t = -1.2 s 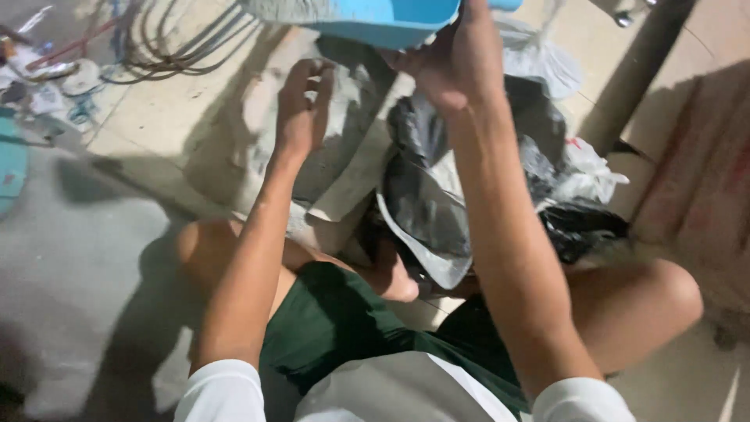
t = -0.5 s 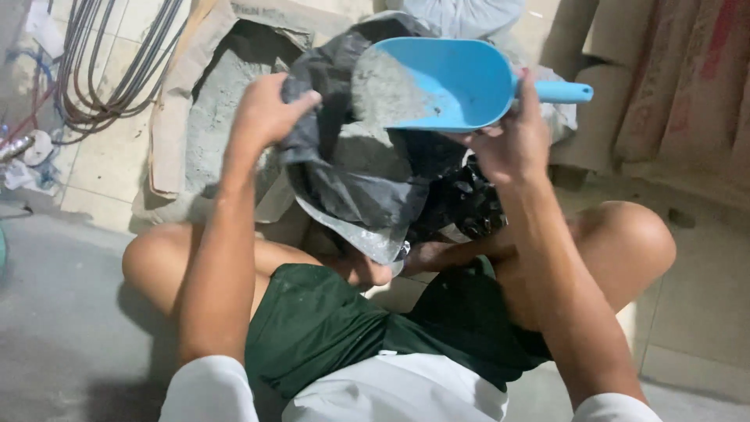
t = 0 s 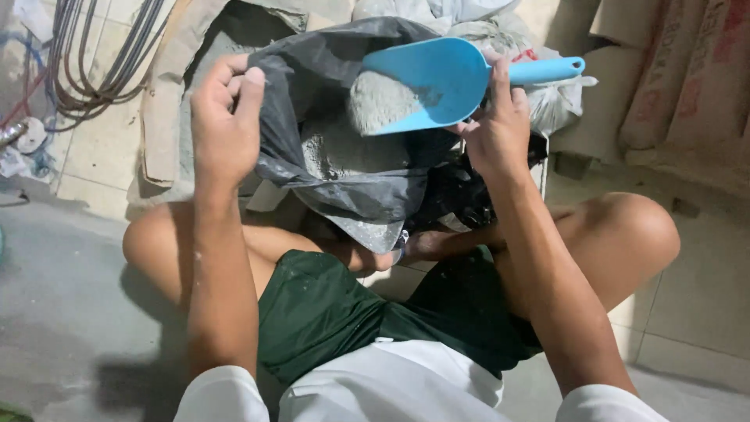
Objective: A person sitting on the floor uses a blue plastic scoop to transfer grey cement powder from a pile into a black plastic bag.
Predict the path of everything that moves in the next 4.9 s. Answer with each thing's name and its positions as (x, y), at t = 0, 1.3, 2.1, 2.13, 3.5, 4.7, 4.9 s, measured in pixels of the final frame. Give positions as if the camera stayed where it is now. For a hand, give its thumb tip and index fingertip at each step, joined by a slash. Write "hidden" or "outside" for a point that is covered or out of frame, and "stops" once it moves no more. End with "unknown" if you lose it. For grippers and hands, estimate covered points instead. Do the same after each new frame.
blue plastic scoop: (445, 82) (448, 78) (397, 111) (385, 119) (407, 90) (167, 142) (237, 127)
black plastic bag: (346, 135) (348, 138) (339, 132) (340, 133) (339, 143) (363, 119) (363, 119)
left hand: (256, 79)/(266, 70) (321, 230)/(323, 193) (267, 153)/(259, 177) (267, 148)/(254, 179) (265, 152)/(273, 162) (129, 137)/(109, 129) (160, 136)/(127, 124)
right hand: (505, 70)/(488, 58) (507, 50)/(486, 47) (399, 120)/(392, 107) (387, 132)/(381, 123) (402, 108)/(399, 92) (167, 135)/(186, 97) (232, 112)/(243, 89)

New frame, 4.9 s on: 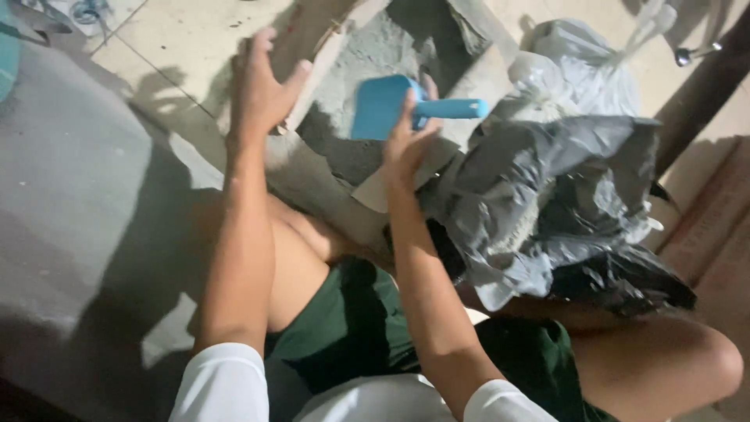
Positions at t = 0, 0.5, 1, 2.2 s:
blue plastic scoop: (398, 108) (440, 33) (403, 18) (361, 95)
left hand: (301, 66)/(274, 33) (312, 68)/(307, 84) (317, 72)/(312, 87) (311, 73)/(305, 86)
right hand: (410, 94)/(426, 77) (440, 33)/(461, 19) (385, 37)/(389, 15) (373, 86)/(372, 76)

